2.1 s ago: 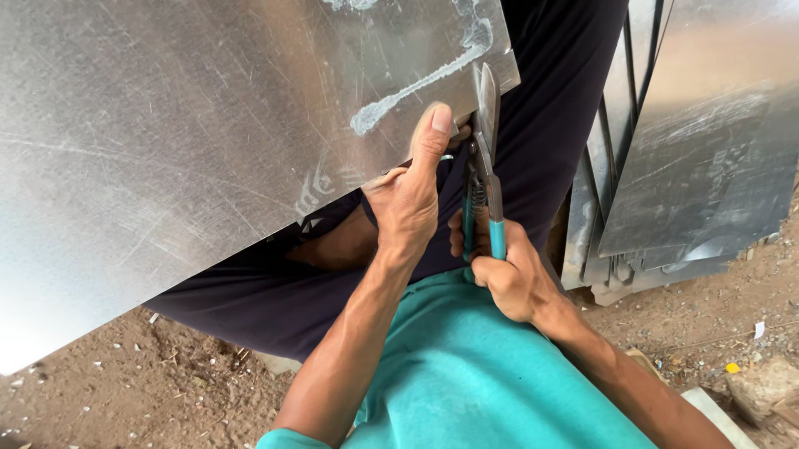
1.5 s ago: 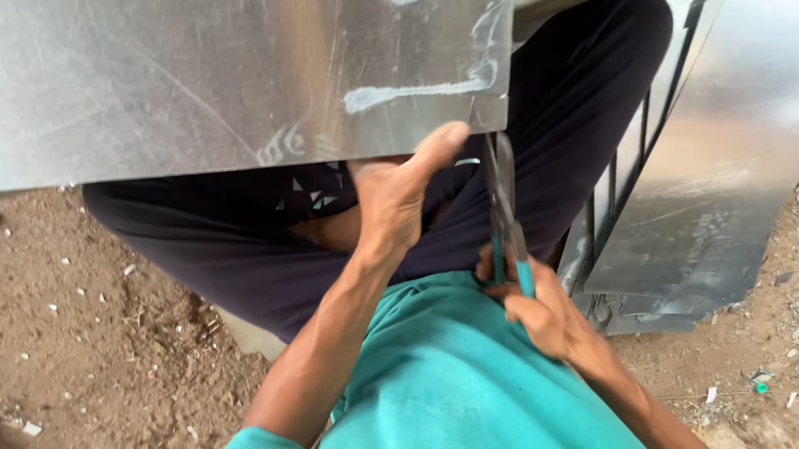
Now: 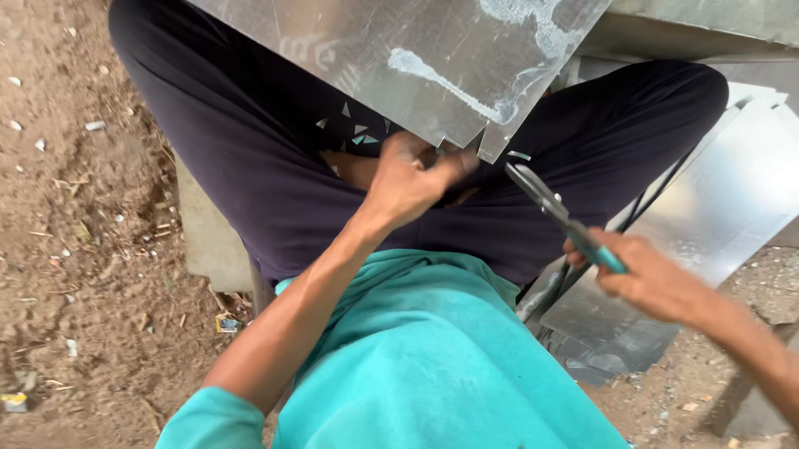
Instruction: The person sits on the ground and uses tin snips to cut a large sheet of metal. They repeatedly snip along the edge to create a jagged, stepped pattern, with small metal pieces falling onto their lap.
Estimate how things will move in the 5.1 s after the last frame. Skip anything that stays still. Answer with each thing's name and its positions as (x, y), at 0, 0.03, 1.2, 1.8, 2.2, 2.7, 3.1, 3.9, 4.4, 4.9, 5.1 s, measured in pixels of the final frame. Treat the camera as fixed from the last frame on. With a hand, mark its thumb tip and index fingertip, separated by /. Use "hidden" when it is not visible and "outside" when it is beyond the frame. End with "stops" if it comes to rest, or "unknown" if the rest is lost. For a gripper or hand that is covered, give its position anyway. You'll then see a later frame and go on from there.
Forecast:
tin snips with teal handles: (562, 216) (564, 213) (559, 197) (526, 193) (484, 166) (490, 164) (553, 197) (557, 188) (544, 204) (558, 203) (545, 189)
metal sheet with white smears: (424, 56) (423, 57) (425, 7) outside (487, 23) (467, 38) (430, 63) (432, 58) (393, 41) (458, 43) (474, 34)
left hand: (473, 165)/(467, 153) (474, 169)/(463, 150) (401, 76)/(415, 69) (368, 41)/(374, 28) (417, 116)/(416, 91) (374, 27)/(372, 93) (508, 121)/(516, 135) (541, 136)/(543, 125) (542, 111)/(533, 107) (518, 113)/(519, 107) (571, 119)/(563, 108)
right hand: (595, 289)/(572, 258) (597, 284)/(575, 253) (595, 243)/(596, 238) (540, 267)/(525, 253) (508, 251)/(485, 224) (522, 239)/(518, 237) (543, 274)/(525, 236) (535, 255)/(524, 245) (547, 271)/(541, 266) (521, 275)/(506, 239) (507, 257)/(496, 231)

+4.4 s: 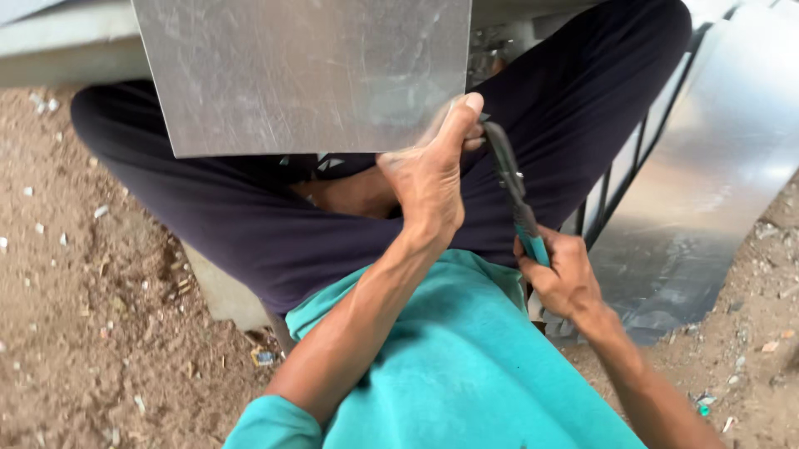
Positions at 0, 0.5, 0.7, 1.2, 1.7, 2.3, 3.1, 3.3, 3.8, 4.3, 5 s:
tin snips with teal handles: (514, 190) (524, 188) (509, 176) (513, 159) (450, 184) (449, 149) (501, 198) (493, 209) (447, 188) (458, 192) (476, 193)
metal sheet with white smears: (306, 72) (374, 57) (393, 41) (393, 63) (327, 59) (321, 54) (364, 59) (358, 60) (491, 50) (518, 38) (781, 197)
left hand: (473, 107)/(465, 104) (452, 113)/(456, 104) (514, 103)/(508, 90) (518, 97)/(511, 91) (321, 140)/(295, 105) (331, 162)/(309, 110) (435, 161)/(428, 152) (373, 155)/(372, 139) (380, 148)/(369, 127) (388, 166)/(374, 147) (739, 276)/(731, 230)
right hand: (528, 258)/(523, 252) (498, 268)/(479, 234) (481, 253)/(466, 228) (490, 241)/(477, 231) (506, 257)/(468, 219) (500, 208)/(511, 201) (536, 269)/(517, 246) (528, 272)/(506, 252) (481, 261)/(464, 237) (504, 251)/(504, 254) (500, 264)/(496, 253)

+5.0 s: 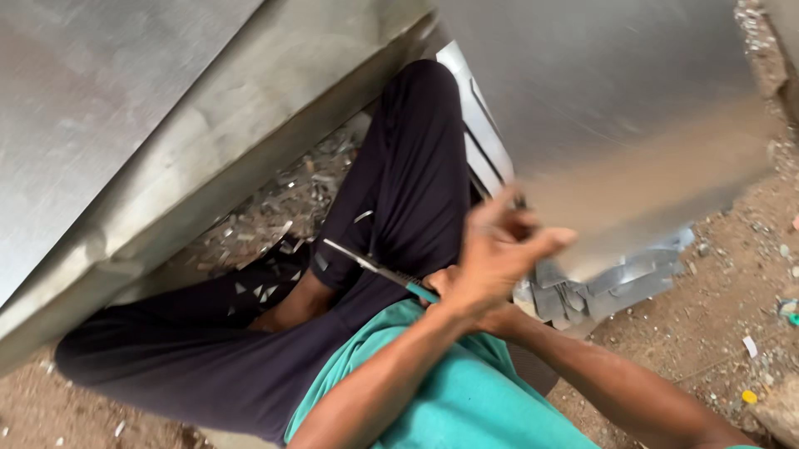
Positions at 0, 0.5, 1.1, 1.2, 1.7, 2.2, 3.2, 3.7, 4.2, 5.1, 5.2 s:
tin snips with teal handles: (378, 268) (374, 265) (362, 289) (350, 289) (283, 270) (314, 253) (322, 270) (319, 279) (321, 276) (374, 224) (369, 231)
metal sheet with white smears: (612, 125) (531, 132) stops
metal sheet with scribed lines: (87, 100) (87, 100) (110, 220) (129, 236) (130, 252) (120, 278) (227, 205) (222, 222) (201, 243) (182, 242) (172, 242)
left hand: (561, 233)/(545, 195) (127, 268)/(80, 264) (109, 348)/(95, 337) (159, 354)/(140, 337) (183, 362)/(178, 360) (141, 371)/(153, 365) (220, 275)/(225, 271) (222, 268)/(230, 272) (88, 250)/(143, 274) (307, 189)/(307, 180) (294, 193)/(297, 186)
right hand: (429, 313)/(428, 302) (419, 299)/(425, 300) (414, 322)/(414, 319) (400, 321)/(399, 313) (326, 281)/(318, 267) (343, 237)/(347, 232) (359, 325)/(347, 313) (354, 330)/(345, 326) (362, 325)/(368, 324) (399, 289)/(393, 290) (399, 300)/(387, 294)

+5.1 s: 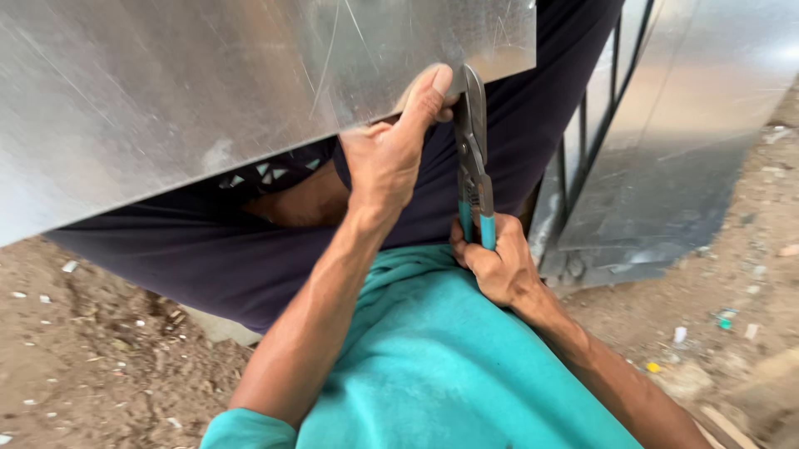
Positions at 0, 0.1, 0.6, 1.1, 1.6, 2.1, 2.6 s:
tin snips with teal handles: (473, 162) (466, 168) (417, 195) (404, 186) (383, 181) (398, 182) (475, 191)
metal sheet with scribed lines: (237, 81) (224, 75) (242, 109) (232, 108) (227, 107) (230, 117) (200, 78)
small metal strip: hidden hidden hidden hidden (260, 178) (235, 221) (266, 179)
left hand: (441, 84)/(438, 69) (427, 84)/(427, 73) (279, 199)/(280, 187) (273, 199)/(279, 190) (283, 207)/(289, 203) (238, 233)/(244, 220) (253, 138)/(258, 114)
right hand: (474, 253)/(460, 248) (470, 266)/(453, 251) (470, 274)/(427, 224) (459, 253)/(431, 221) (451, 259)/(428, 235) (460, 236)/(461, 234) (474, 278)/(457, 261)

